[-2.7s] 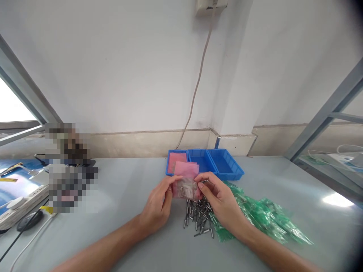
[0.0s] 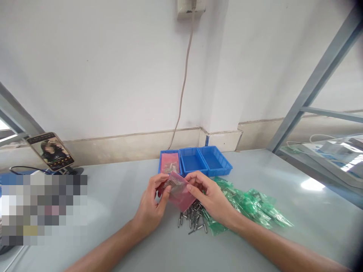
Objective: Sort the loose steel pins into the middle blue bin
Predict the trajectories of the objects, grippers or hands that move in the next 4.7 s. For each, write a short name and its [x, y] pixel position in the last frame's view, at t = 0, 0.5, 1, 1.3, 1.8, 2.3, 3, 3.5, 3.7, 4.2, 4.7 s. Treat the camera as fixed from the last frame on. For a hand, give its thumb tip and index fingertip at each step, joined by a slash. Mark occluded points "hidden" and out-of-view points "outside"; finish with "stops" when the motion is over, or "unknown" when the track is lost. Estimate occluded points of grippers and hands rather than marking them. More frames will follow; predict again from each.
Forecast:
pink plastic bag: [180, 191] [181, 194] [186, 196] [180, 186] [185, 183] [180, 178] [172, 162] [171, 164] [171, 166] [172, 163] [172, 166]
left hand: [167, 188]/[166, 177] [169, 186]/[171, 187] [169, 189]/[179, 182] [174, 193]/[178, 187] [176, 197]/[179, 196] [171, 189]/[176, 181] [171, 164]/[169, 154] [171, 166]/[170, 162] [165, 163]/[168, 162] [169, 170]/[175, 166] [170, 171]/[176, 163]
right hand: [187, 183]/[185, 184] [188, 188]/[180, 184] [189, 188]/[184, 184] [189, 184]/[185, 185] [189, 178]/[194, 173] [194, 172]/[190, 187] [192, 177]/[186, 174] [190, 179]/[185, 175] [190, 181]/[185, 179] [187, 197]/[185, 185] [186, 199]/[184, 182]

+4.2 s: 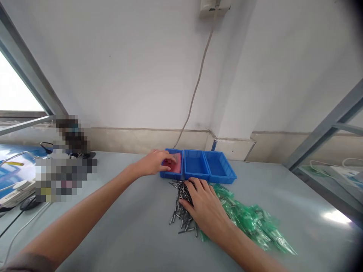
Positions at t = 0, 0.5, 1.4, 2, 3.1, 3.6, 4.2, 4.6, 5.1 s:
pile of steel pins: [183, 207] [183, 207] [184, 204] [187, 205] [181, 199] [180, 200] [184, 199] stops
left hand: [169, 168]/[176, 165] [171, 170]/[178, 163] [189, 226]/[185, 183] [195, 238]/[188, 184] [187, 209]/[185, 189] [186, 211]/[186, 189] [185, 209]/[184, 196] stops
right hand: [183, 198]/[183, 185] [182, 199]/[182, 183] [189, 196]/[187, 183] [196, 225]/[188, 188] [185, 208]/[181, 182] [187, 202]/[182, 194] [188, 178]/[188, 165] [187, 184]/[183, 168] [183, 178]/[177, 170]

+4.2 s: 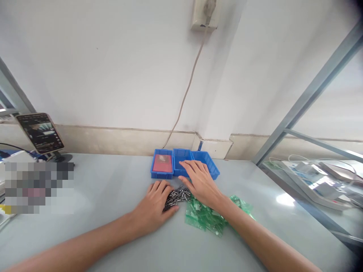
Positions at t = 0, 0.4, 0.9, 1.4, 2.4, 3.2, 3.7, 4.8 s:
left hand: [177, 206]/[176, 194] [177, 207]/[177, 194] [177, 207]/[176, 194] [178, 206]/[176, 193] [177, 206]/[176, 193] [173, 197]/[170, 195] [174, 197]/[170, 196] [171, 192]/[170, 193]
right hand: [180, 177]/[179, 164] [179, 182]/[175, 168] [175, 177]/[169, 170] [173, 177]/[170, 173] [174, 175]/[170, 161] [179, 202]/[178, 194] [181, 195]/[180, 196] [184, 186]/[180, 186]

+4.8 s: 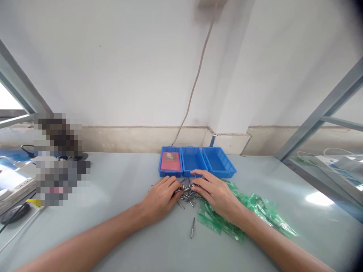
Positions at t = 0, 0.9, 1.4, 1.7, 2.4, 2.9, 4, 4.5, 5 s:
single steel pin: hidden hidden [204, 170] [202, 170] [201, 169] [198, 177] [206, 167] [207, 170] [209, 168]
left hand: [182, 191]/[181, 191] [183, 194]/[185, 190] [183, 195]/[185, 191] [183, 195]/[185, 191] [184, 195]/[186, 192] [183, 196]/[186, 192] [184, 196]/[186, 192] [184, 197]/[186, 192] [187, 199]/[186, 193]
right hand: [195, 185]/[191, 185] [204, 169]/[201, 183] [202, 169]/[197, 170] [204, 168]/[200, 179] [201, 172]/[200, 177] [204, 178]/[200, 184] [209, 170]/[212, 176] [210, 169]/[214, 179] [211, 165]/[218, 176]

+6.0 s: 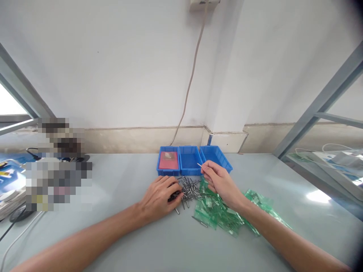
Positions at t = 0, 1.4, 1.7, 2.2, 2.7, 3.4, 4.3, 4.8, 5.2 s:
left hand: [181, 192]/[180, 193] [179, 196]/[179, 192] [176, 196]/[177, 195] [172, 194]/[176, 194] [172, 190]/[176, 193] [172, 190]/[176, 192] [178, 193]/[179, 190] [181, 199]/[181, 192] [182, 199]/[184, 195]
right hand: [200, 164]/[205, 174] [197, 186]/[194, 186] [192, 192]/[189, 190] [192, 189]/[191, 192] [191, 198]/[190, 194] [195, 193]/[194, 195] [191, 187]/[190, 192] [193, 184]/[189, 189] [194, 181]/[192, 185]

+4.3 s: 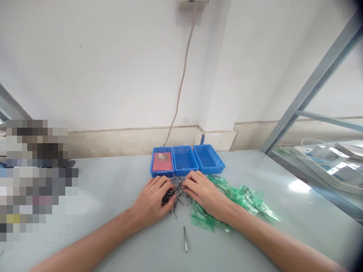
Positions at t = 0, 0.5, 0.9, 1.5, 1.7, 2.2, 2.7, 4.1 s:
left hand: [173, 194]/[174, 192] [177, 201]/[176, 193] [177, 201]/[179, 196] [169, 193]/[168, 206] [171, 194]/[169, 204] [163, 203]/[160, 218] [163, 190]/[165, 205] [172, 202]/[176, 201]
right hand: [186, 187]/[185, 193] [188, 185]/[184, 190] [188, 181]/[186, 186] stops

